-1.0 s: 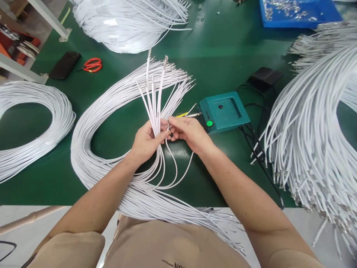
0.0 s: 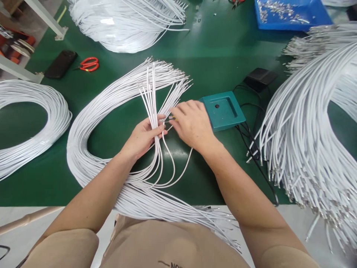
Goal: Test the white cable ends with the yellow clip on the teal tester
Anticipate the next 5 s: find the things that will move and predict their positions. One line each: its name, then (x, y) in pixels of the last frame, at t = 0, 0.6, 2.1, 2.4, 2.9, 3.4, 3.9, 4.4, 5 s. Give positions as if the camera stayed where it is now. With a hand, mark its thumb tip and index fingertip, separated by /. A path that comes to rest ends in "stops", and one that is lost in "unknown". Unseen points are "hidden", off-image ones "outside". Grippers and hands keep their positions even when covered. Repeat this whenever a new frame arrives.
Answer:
left hand: (166, 126)/(165, 117) (171, 122)/(168, 113) (167, 122)/(166, 117) (168, 124)/(167, 117) (161, 115)/(151, 112) (172, 126)/(163, 123) (171, 124)/(159, 121) (173, 126)/(163, 124) (171, 125)/(167, 115)
right hand: (173, 119)/(173, 117) (186, 116)/(183, 119) unknown

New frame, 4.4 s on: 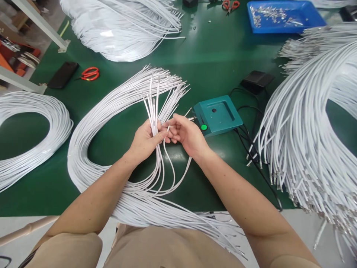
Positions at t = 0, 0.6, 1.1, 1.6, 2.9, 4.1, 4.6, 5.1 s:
left hand: (170, 132)/(161, 130) (168, 131)/(164, 122) (168, 130)/(166, 114) (167, 130)/(167, 120) (170, 131)/(167, 122) (164, 131)/(163, 123) (161, 129)/(159, 123) (160, 127)/(156, 118)
right hand: (171, 116)/(172, 129) (169, 116)/(168, 125) (169, 117)/(169, 127) (173, 124)/(171, 127) (184, 120)/(181, 120) (159, 183)/(161, 182) (160, 139)/(163, 144) (159, 135)/(162, 138)

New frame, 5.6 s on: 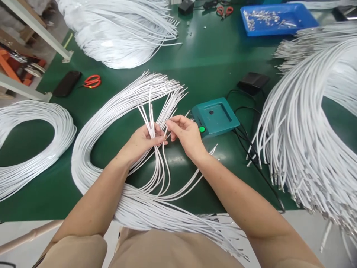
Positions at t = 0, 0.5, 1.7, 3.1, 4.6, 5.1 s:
left hand: (166, 138)/(161, 132) (167, 134)/(157, 132) (166, 136)/(156, 134) (164, 134)/(163, 120) (166, 135)/(165, 124) (166, 136)/(166, 126)
right hand: (166, 121)/(170, 124) (165, 124)/(167, 130) (166, 118)/(175, 135) (170, 120)/(169, 127) (183, 124)/(180, 126) (184, 122)/(180, 126)

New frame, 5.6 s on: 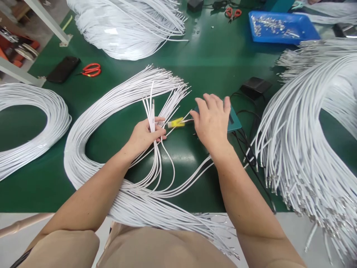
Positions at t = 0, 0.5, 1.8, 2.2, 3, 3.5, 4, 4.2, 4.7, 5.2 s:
right hand: (191, 111)/(192, 103) (160, 167)/(165, 172) (168, 121)/(170, 125) (168, 116)/(174, 129) (167, 119)/(178, 132) (166, 120)/(167, 126) (169, 127)/(169, 129) (168, 128)/(173, 131) (172, 125)/(170, 128) (187, 121)/(181, 123)

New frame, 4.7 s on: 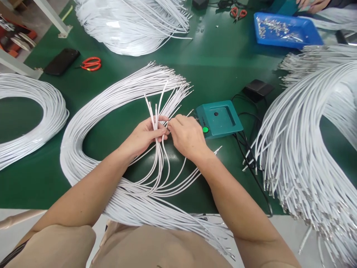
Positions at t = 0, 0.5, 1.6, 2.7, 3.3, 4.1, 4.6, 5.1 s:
bunch of white cables: (156, 134) (156, 133) (151, 134) (156, 138) (161, 142) (155, 135) (159, 138) (158, 138)
left hand: (168, 130)/(168, 120) (170, 130)/(168, 120) (165, 127)/(162, 119) (166, 131)/(170, 126) (172, 137)/(173, 129) (169, 130)/(161, 122) (173, 133)/(168, 126) (170, 133)/(172, 122)
right hand: (173, 124)/(171, 128) (189, 121)/(183, 123) (176, 121)/(175, 120) (176, 206)/(170, 202) (173, 138)/(174, 145) (169, 122)/(174, 130) (172, 119)/(177, 132) (173, 125)/(171, 130)

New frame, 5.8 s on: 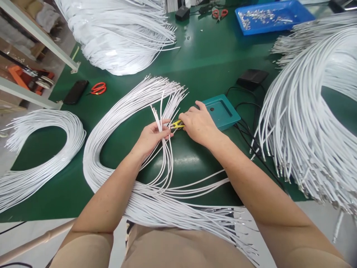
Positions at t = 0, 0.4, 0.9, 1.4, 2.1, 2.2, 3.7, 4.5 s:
bunch of white cables: (162, 136) (163, 137) (159, 139) (154, 138) (153, 140) (154, 138) (161, 140) (159, 143)
left hand: (172, 132)/(170, 122) (173, 133)/(169, 125) (169, 132)/(165, 123) (162, 125)/(164, 123) (159, 123)/(161, 117) (161, 125)/(161, 117) (174, 133)/(169, 115) (170, 134)/(170, 123)
right hand: (185, 124)/(183, 123) (185, 122)/(183, 124) (192, 112)/(192, 100) (163, 165)/(175, 169) (169, 150)/(172, 155) (168, 153)/(173, 158) (170, 121)/(176, 132) (180, 124)/(179, 125)

